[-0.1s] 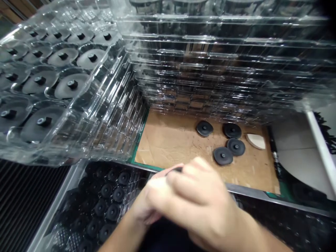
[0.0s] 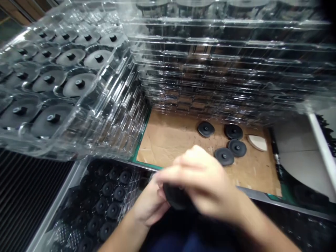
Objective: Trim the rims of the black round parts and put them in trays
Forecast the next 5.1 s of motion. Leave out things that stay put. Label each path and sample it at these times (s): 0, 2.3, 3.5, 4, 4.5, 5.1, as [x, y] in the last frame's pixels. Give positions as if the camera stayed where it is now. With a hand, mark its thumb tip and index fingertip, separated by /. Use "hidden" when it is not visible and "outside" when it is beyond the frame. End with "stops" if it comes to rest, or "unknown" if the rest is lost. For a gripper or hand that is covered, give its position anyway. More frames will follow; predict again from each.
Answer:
black round part with center stud: hidden hidden [301, 180] [202, 180] [157, 152] [161, 151]
beige triangular trimming pad: hidden [182, 149] [182, 149] [182, 149] [180, 150] [174, 161]
left hand: [176, 186]/[185, 172] [71, 251]/[56, 247] [203, 186]/[215, 180] [197, 192]/[217, 183] [148, 152]/[155, 144] [158, 158]/[158, 143]
right hand: [176, 175]/[159, 181] [169, 229]/[163, 219] [298, 181]/[286, 169] unknown

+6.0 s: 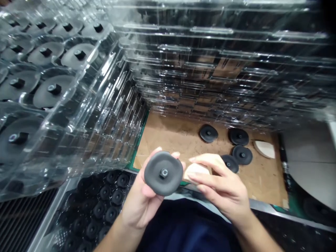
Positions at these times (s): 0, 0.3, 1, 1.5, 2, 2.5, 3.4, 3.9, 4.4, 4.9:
black round part with center stud: [164, 173] [174, 180] [175, 175] [179, 170] [175, 164] [174, 161] [186, 177] [194, 202] [188, 193] [175, 168]
beige triangular trimming pad: [196, 172] [190, 168] [193, 184] [193, 178] [203, 156] [209, 188] [177, 191] [193, 175] stops
left hand: [152, 185]/[158, 152] [164, 189]/[169, 157] [173, 191]/[169, 153] [182, 191]/[167, 153] [170, 171]/[166, 149] [168, 163]/[166, 144] [192, 192]/[188, 164] [198, 201]/[194, 185] [182, 203]/[184, 164] [166, 174]/[168, 152]
right hand: [198, 182]/[187, 174] [199, 183]/[185, 177] [197, 182]/[184, 176] [196, 185]/[184, 175] [204, 164]/[198, 158] [209, 175]/[201, 176] [196, 204]/[181, 198] [201, 185]/[183, 185] [196, 171]/[181, 169] [190, 177]/[188, 168]

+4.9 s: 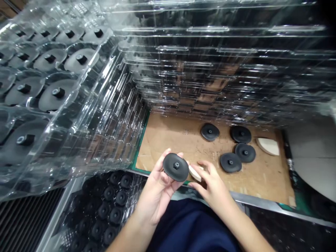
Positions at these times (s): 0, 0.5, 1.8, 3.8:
beige triangular trimming pad: [195, 173] [185, 188] [192, 190] hidden
left hand: [167, 172]/[169, 151] [183, 177]/[179, 156] [184, 177]/[173, 151] unknown
right hand: [192, 176]/[189, 167] [184, 181]/[172, 174] [201, 178]/[190, 170] [198, 183]/[177, 181]

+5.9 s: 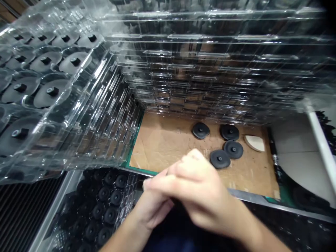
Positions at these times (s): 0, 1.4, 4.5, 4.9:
left hand: [180, 176]/[183, 164] [194, 219]/[161, 150] unknown
right hand: [176, 174]/[155, 171] [191, 204]/[187, 193] unknown

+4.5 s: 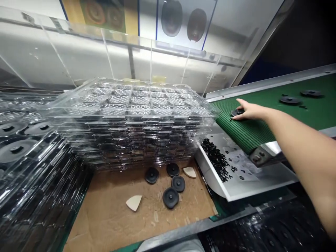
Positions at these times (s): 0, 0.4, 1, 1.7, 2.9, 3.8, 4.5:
black round part with center stud: [237, 112] [196, 219] [88, 244] [99, 228] [120, 238] [116, 234] [121, 221]
beige triangular trimming pad: [134, 203] [134, 203] [130, 210] [87, 229] [115, 202] [108, 223] [105, 228]
right hand: [232, 100]/[239, 100] [200, 236]/[181, 188] [135, 211]/[130, 206] [97, 237]/[86, 232] [124, 206]/[113, 208] [131, 217]/[116, 216] [115, 231]/[101, 228]

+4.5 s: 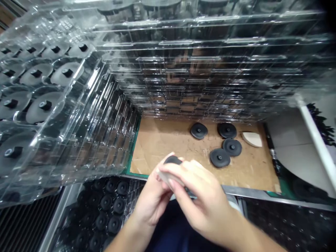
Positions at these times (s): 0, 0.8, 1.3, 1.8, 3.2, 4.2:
black round part with center stud: [174, 166] [179, 183] [175, 178] [169, 164] [172, 166] [174, 167]
beige triangular trimming pad: [168, 178] [174, 166] [184, 164] [189, 164] [194, 170] [177, 177]
left hand: [172, 173]/[172, 155] [180, 186]/[189, 168] [164, 188]/[180, 162] [163, 165]/[168, 152] [179, 173]/[167, 148] [176, 177]/[171, 151]
right hand: [176, 181]/[160, 173] [181, 167]/[165, 172] [185, 157]/[177, 156] [190, 161]/[186, 158] [191, 176]/[181, 174] [176, 179]/[162, 179]

